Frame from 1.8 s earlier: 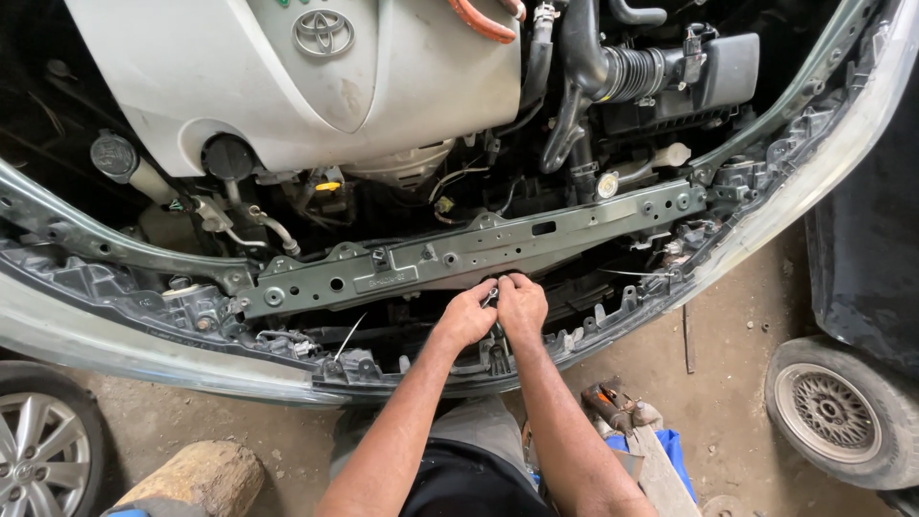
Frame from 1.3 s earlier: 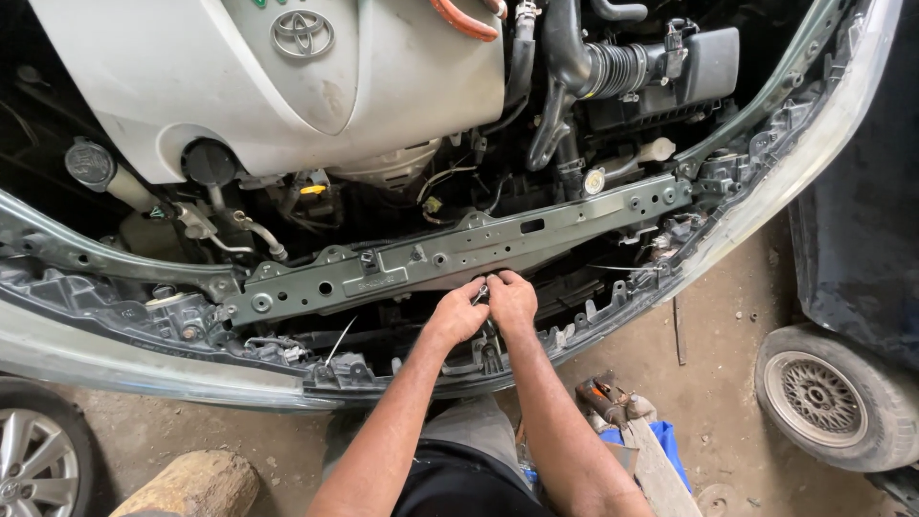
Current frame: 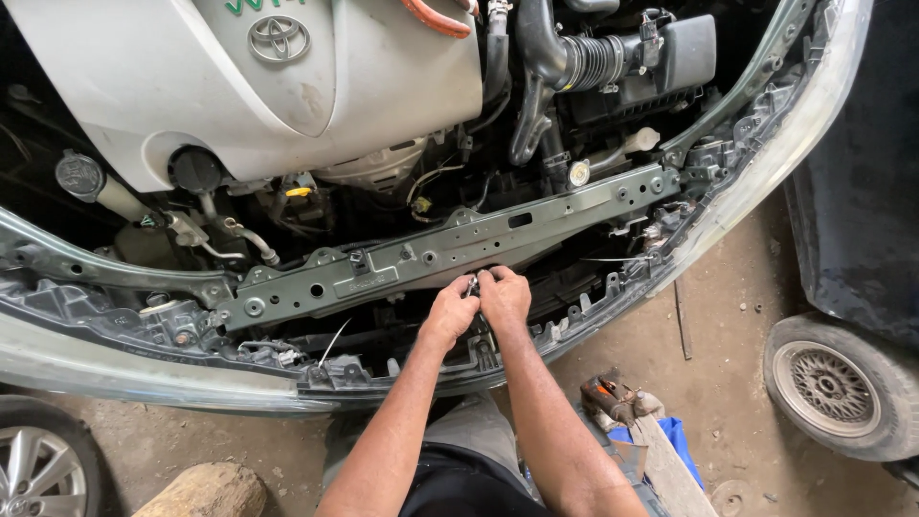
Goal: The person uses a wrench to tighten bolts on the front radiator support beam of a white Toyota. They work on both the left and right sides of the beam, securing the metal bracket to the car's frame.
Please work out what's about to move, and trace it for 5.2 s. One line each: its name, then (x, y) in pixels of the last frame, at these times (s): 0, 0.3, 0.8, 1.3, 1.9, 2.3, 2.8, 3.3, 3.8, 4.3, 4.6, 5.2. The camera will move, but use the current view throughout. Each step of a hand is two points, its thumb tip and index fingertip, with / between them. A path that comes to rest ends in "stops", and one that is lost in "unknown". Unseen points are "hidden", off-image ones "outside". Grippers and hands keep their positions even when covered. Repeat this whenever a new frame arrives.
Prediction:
small silver combination wrench: (471, 287) (470, 289) (467, 286) (466, 288) (441, 218) stops
left hand: (478, 300)/(483, 279) (478, 298)/(483, 281) (474, 300)/(479, 279) (470, 290)/(467, 274) (466, 250)/(459, 208) (472, 255)/(462, 208) stops

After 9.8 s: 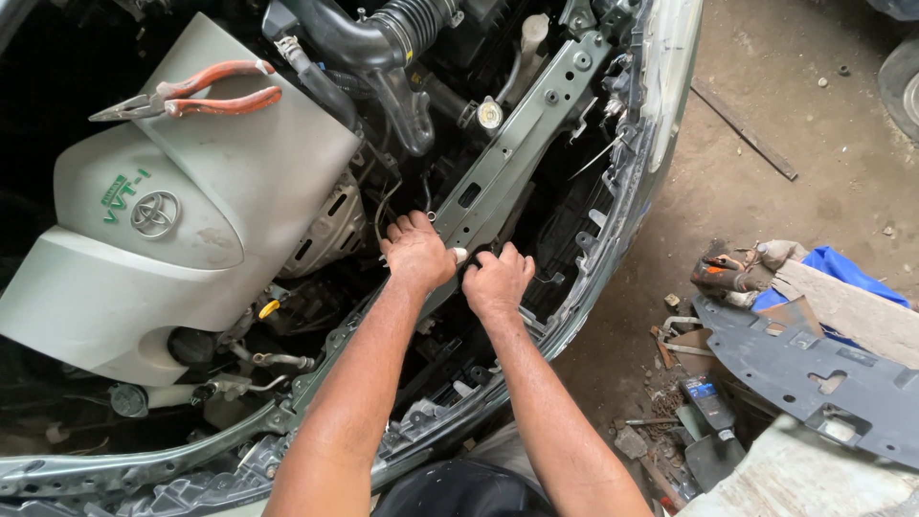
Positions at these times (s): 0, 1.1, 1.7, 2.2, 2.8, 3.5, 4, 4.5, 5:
small silver combination wrench: (406, 240) (408, 239) (410, 240) (409, 239) (408, 239) (409, 241) (425, 209) (459, 209) (502, 203)
left hand: (461, 254)/(412, 221) (461, 254)/(412, 220) (462, 254)/(414, 222) (466, 256)/(416, 220) (471, 266)/(408, 205) (470, 266)/(410, 206) (469, 271)/(410, 202) stops
right hand: (472, 270)/(477, 261) (473, 268)/(481, 259) (475, 265)/(480, 263) (475, 262)/(481, 260) (479, 260)/(478, 259) (474, 246)/(483, 240) (434, 212)/(427, 201) (450, 199)/(446, 199) (535, 195)/(529, 189)

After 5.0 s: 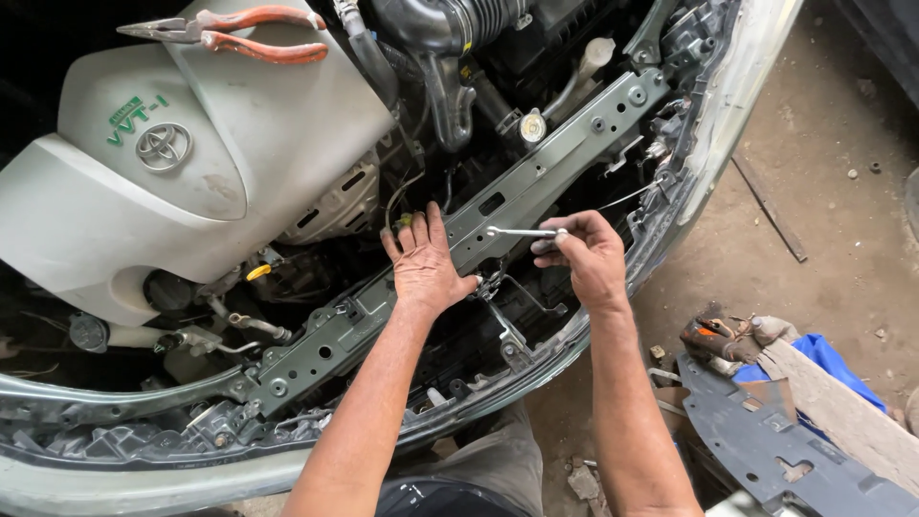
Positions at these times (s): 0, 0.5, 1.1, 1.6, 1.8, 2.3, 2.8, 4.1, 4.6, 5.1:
small silver combination wrench: (526, 233) (540, 268) (488, 272) (488, 278) (489, 273) (487, 272) (486, 274) (489, 269) stops
right hand: (561, 233)/(556, 225) (552, 239)/(547, 231) (490, 272)/(490, 269) (493, 269)/(494, 270) (492, 268)/(494, 266) (490, 277)/(492, 277) (489, 268)/(484, 272) (484, 269)/(489, 261) stops

